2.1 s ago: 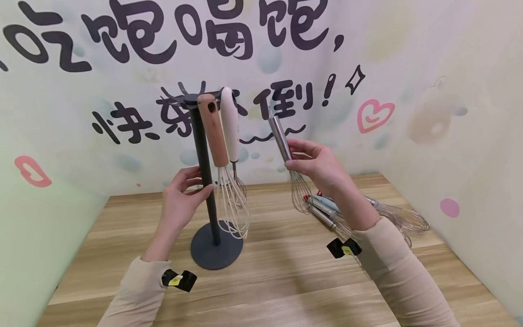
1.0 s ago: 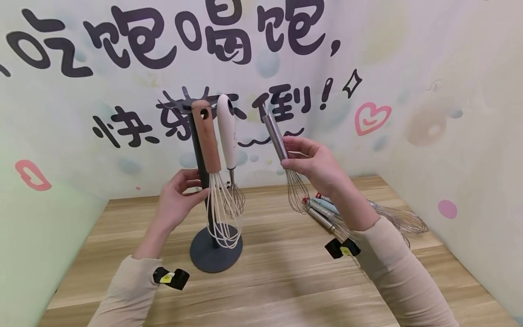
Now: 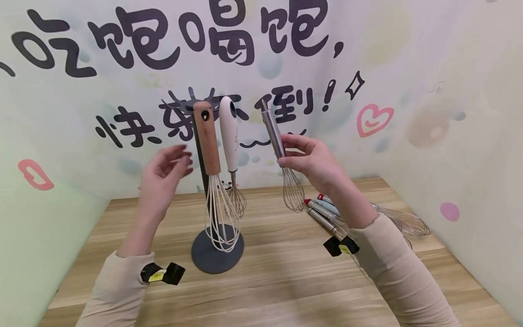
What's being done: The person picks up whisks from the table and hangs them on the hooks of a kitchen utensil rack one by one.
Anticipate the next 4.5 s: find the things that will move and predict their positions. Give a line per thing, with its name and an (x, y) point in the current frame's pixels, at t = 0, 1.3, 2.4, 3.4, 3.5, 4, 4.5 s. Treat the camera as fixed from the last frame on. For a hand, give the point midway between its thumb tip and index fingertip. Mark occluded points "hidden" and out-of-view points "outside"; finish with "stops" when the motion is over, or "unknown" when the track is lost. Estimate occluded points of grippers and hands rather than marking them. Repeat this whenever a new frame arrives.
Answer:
small steel whisk: (283, 161) (271, 164) (268, 158) (260, 158) (258, 158) (254, 160) (247, 163)
left hand: (190, 153) (176, 105) (170, 101) (164, 99) stops
right hand: (278, 150) (268, 154) (264, 150) (256, 149) (255, 149) (250, 153) (245, 157)

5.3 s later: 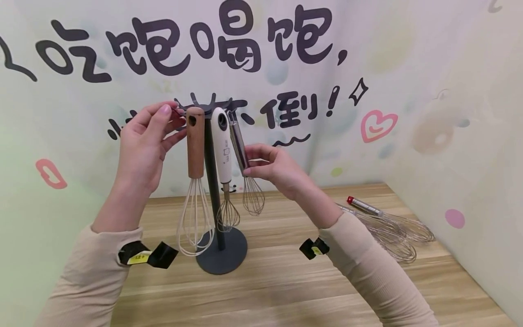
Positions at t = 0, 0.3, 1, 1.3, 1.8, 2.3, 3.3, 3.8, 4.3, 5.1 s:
small steel whisk: (244, 165) (230, 165) stops
left hand: (175, 107) (174, 108) (179, 110) (181, 109) (177, 108) (177, 108) (172, 105) (177, 109) (189, 112) (188, 113)
right hand: (243, 162) (243, 161) (270, 159) (283, 163) (299, 171) (315, 188) (325, 212) (326, 219) (325, 221) (324, 226)

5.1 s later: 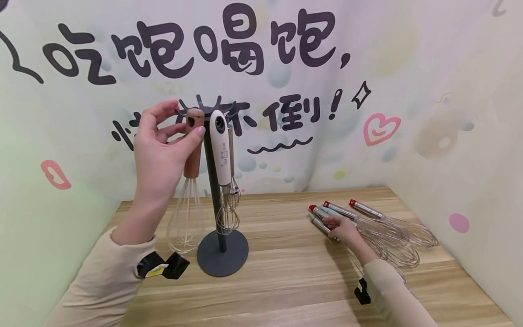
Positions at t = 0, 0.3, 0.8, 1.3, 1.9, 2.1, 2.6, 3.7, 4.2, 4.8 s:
long steel whisk with loop: (338, 240) (337, 240) (335, 241) (333, 241) (333, 238) (333, 237) (332, 229) (316, 200) (307, 190) (298, 180)
wooden-handled whisk: (190, 177) (185, 175) (182, 174) (176, 173) (176, 172) (176, 172) (175, 173) (174, 143) stops
white-handled whisk: (224, 180) (224, 180) (224, 180) (224, 180) (224, 180) (224, 180) (224, 180) (202, 184) (197, 183) (197, 182)
left hand: (191, 116) (187, 115) (183, 116) (178, 115) (178, 114) (179, 113) (179, 111) (185, 116) (184, 118) (187, 120)
right hand: (325, 229) (325, 230) (324, 232) (322, 231) (322, 230) (322, 229) (319, 220) (302, 189) (291, 175) (282, 161)

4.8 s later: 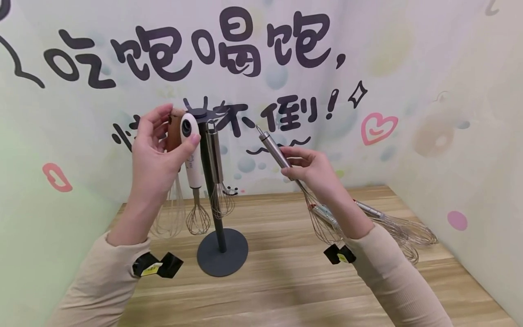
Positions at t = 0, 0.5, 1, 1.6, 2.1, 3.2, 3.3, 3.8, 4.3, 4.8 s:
long steel whisk with loop: (295, 179) (288, 175) (287, 176) (282, 173) (278, 170) (270, 167) (270, 167) (264, 170) (252, 174) (243, 176)
right hand: (279, 161) (270, 155) (269, 151) (263, 148) (258, 147) (249, 147) (249, 148) (246, 151) (239, 155) (233, 157)

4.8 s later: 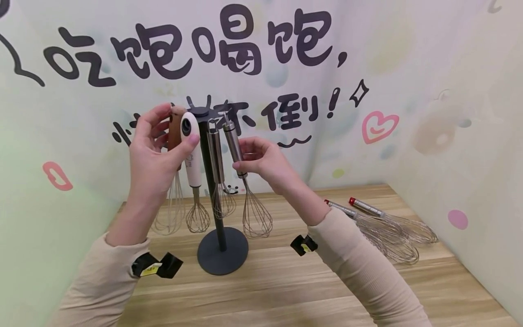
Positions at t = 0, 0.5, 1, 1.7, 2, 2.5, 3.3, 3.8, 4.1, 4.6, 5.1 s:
long steel whisk with loop: (243, 175) (236, 177) (225, 179) stops
white-handled whisk: (195, 178) (196, 180) (198, 181) (191, 178) (190, 178) (184, 177) stops
left hand: (184, 121) (184, 121) (184, 122) (179, 118) (177, 118) (168, 117) stops
right hand: (233, 156) (233, 157) (238, 157) (255, 158) (263, 158) (281, 159) (305, 171) (312, 186) (319, 195) (328, 206) (331, 213)

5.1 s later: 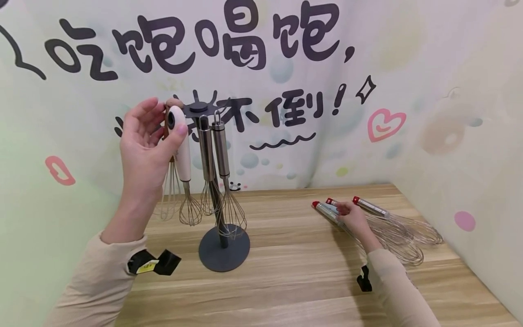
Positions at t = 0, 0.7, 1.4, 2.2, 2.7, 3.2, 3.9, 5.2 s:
red-tipped steel whisk: (342, 224) (342, 224) (341, 224) (341, 225) (341, 224) (337, 215) (327, 198) (295, 159)
right hand: (335, 212) (334, 216) (334, 218) (333, 218) (333, 217) (326, 207) (315, 188) (284, 148)

